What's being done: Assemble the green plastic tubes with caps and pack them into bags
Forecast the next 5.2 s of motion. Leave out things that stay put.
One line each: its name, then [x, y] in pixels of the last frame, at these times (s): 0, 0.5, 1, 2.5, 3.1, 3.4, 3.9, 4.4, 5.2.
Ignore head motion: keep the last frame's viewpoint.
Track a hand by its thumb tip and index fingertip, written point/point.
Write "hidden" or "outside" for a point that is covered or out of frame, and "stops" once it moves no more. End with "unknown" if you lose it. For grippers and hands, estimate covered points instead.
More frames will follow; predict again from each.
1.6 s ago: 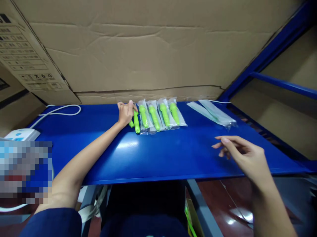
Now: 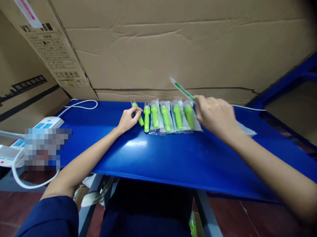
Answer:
green plastic tube with clear cap: [147, 118] [148, 118] [149, 118] [163, 96] [168, 101] [164, 106] [153, 113] [153, 111] [139, 122]
clear plastic bag with paper insert: [184, 92] [116, 101] [124, 112] [130, 112] [131, 116] [131, 118] [132, 124] [137, 121] [137, 124]
left hand: [141, 111]/[143, 111] [126, 97]/[131, 101] [121, 96]/[127, 100] [137, 98]/[148, 105] [141, 102]/[150, 111] [142, 103]/[151, 113] [151, 114]/[158, 112] [150, 112]/[156, 111] [153, 112]/[160, 112]
right hand: [200, 104]/[196, 100] [126, 113]/[127, 107] [156, 106]/[147, 106] [170, 100]/[172, 90] [175, 103]/[176, 98] [171, 108]/[170, 99] [158, 115]/[161, 108] [175, 99]/[174, 100] [164, 101]/[164, 110]

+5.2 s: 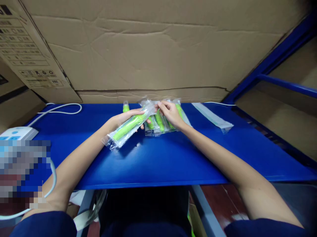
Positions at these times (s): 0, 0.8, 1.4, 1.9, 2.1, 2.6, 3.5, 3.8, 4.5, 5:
green plastic tube with clear cap: [131, 125] [132, 129] [137, 129] [147, 131] [151, 132] [151, 132] [151, 133] [152, 136] [153, 141] [156, 138]
clear plastic bag with paper insert: [130, 126] [132, 131] [137, 130] [146, 133] [150, 133] [151, 135] [151, 136] [152, 139] [153, 145] [157, 142]
left hand: [146, 113]/[152, 112] [149, 120]/[153, 117] [152, 114]/[152, 112] unknown
right hand: [156, 101]/[156, 110] [156, 111]/[154, 107] [159, 103]/[161, 100] [153, 106]/[151, 111] [152, 108]/[153, 114] [153, 111]/[149, 109] [156, 114]/[148, 110] [156, 116]/[149, 112] [156, 116]/[150, 113] [157, 113]/[154, 112]

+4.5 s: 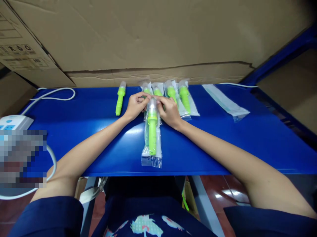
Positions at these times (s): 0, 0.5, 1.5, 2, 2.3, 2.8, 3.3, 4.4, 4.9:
green plastic tube with clear cap: [153, 128] [157, 126] [161, 128] [163, 125] [159, 123] [146, 109] [138, 104] stops
clear plastic bag with paper insert: [153, 132] [158, 130] [162, 131] [164, 127] [159, 125] [146, 112] [139, 107] stops
left hand: [154, 96]/[152, 100] [157, 99]/[156, 93] [153, 97]/[149, 99] [153, 95]/[150, 104] [151, 95]/[148, 102] [134, 75]/[138, 86] [126, 74]/[131, 84] [125, 88]/[123, 85] [123, 89]/[122, 87]
right hand: [157, 102]/[150, 99] [158, 98]/[155, 97] [160, 97]/[161, 101] [155, 94]/[161, 91] [151, 88]/[154, 97] [140, 70]/[144, 82] [129, 68]/[135, 79] [177, 75]/[177, 76] [209, 89]/[219, 85]

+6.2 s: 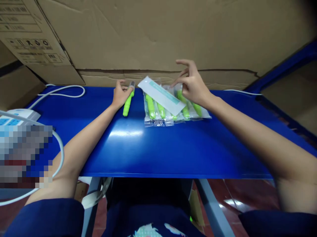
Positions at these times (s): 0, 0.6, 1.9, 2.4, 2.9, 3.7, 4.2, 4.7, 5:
green plastic tube with clear cap: [139, 104] [146, 106] [183, 97] [165, 94] [147, 93] [141, 94] [136, 96] [164, 109] [165, 112]
clear plastic bag with paper insert: [162, 96] [177, 104] hidden [134, 103] [135, 98] [141, 96] [139, 96] [166, 110] [167, 113]
right hand: [174, 89]/[163, 85] [160, 91]/[147, 76] [194, 104]/[193, 93] [175, 101]/[172, 87] [153, 95]/[159, 82] [157, 91]/[161, 78] [161, 93]/[158, 81] [169, 74]/[161, 85] [164, 81]/[161, 87]

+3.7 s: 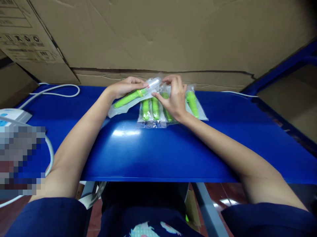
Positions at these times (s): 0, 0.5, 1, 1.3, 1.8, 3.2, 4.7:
green plastic tube with clear cap: [136, 95] [131, 97] [159, 111] [160, 114] [162, 116] [162, 113] [152, 115]
clear plastic bag with paper insert: [135, 98] [133, 97] [161, 113] [162, 116] [163, 118] [163, 116] [152, 117]
left hand: [151, 86]/[148, 91] [152, 80]/[151, 82] [159, 82]/[158, 78] [157, 84]/[154, 82] [160, 86]/[159, 83] [160, 81]/[151, 93] [160, 79]/[157, 90]
right hand: [153, 92]/[157, 78] [157, 94]/[154, 81] [165, 75]/[157, 86] [160, 82]/[158, 87] [158, 86]/[160, 85] [159, 82]/[161, 86] [161, 80]/[164, 93]

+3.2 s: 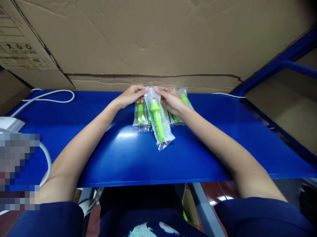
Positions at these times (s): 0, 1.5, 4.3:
green plastic tube with clear cap: [157, 117] [147, 120] [120, 109]
clear plastic bag with paper insert: [158, 119] [147, 121] [120, 110]
left hand: [153, 87]/[146, 98] [153, 85]/[151, 95] [128, 91]/[125, 93]
right hand: [152, 87]/[155, 91] [154, 87]/[158, 98] unknown

